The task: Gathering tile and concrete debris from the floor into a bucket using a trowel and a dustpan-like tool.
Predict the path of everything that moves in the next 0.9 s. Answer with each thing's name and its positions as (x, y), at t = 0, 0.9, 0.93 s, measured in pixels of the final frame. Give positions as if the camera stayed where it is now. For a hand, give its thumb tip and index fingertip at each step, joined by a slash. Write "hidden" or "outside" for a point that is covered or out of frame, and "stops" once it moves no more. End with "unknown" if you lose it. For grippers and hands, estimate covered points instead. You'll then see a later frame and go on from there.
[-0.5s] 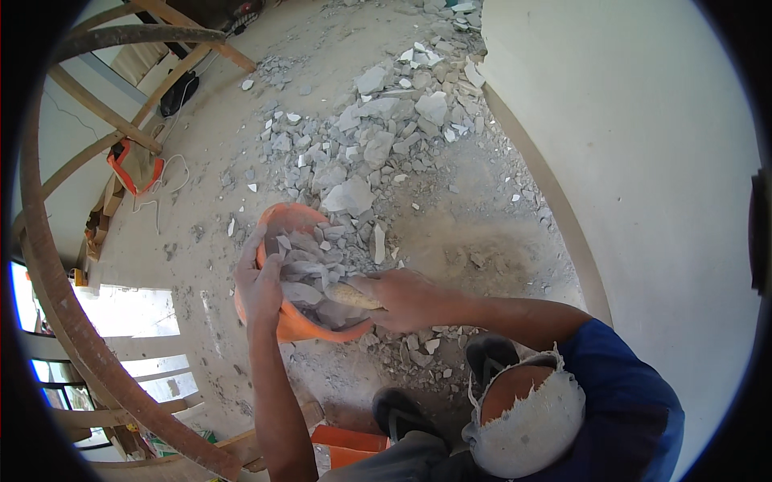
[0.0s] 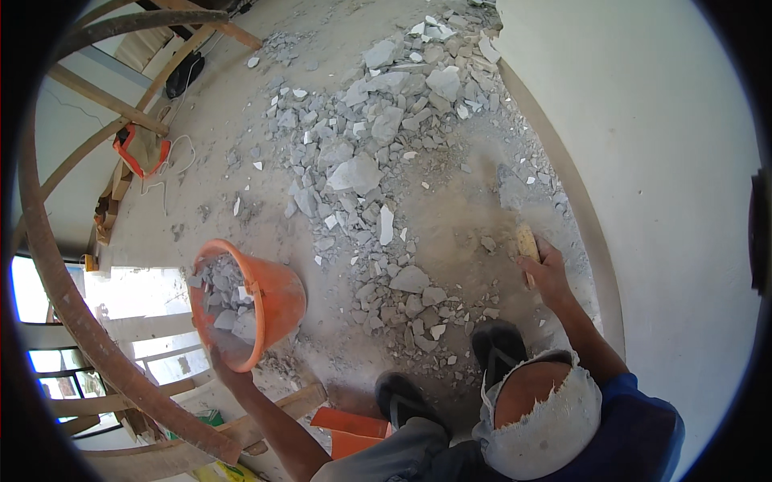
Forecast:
wooden hand brush: (527, 251) (428, 297) (432, 287)
orange plastic dustpan: (352, 431) (333, 418) (336, 414)
flat rounded concrete chunk: (410, 280) (416, 260) (424, 249)
left hand: (209, 340)/(211, 325) (372, 413)/(363, 407) (371, 414)/(364, 406)
right hand: (516, 255)/(513, 234) (443, 320)/(441, 299) (447, 305)/(446, 283)

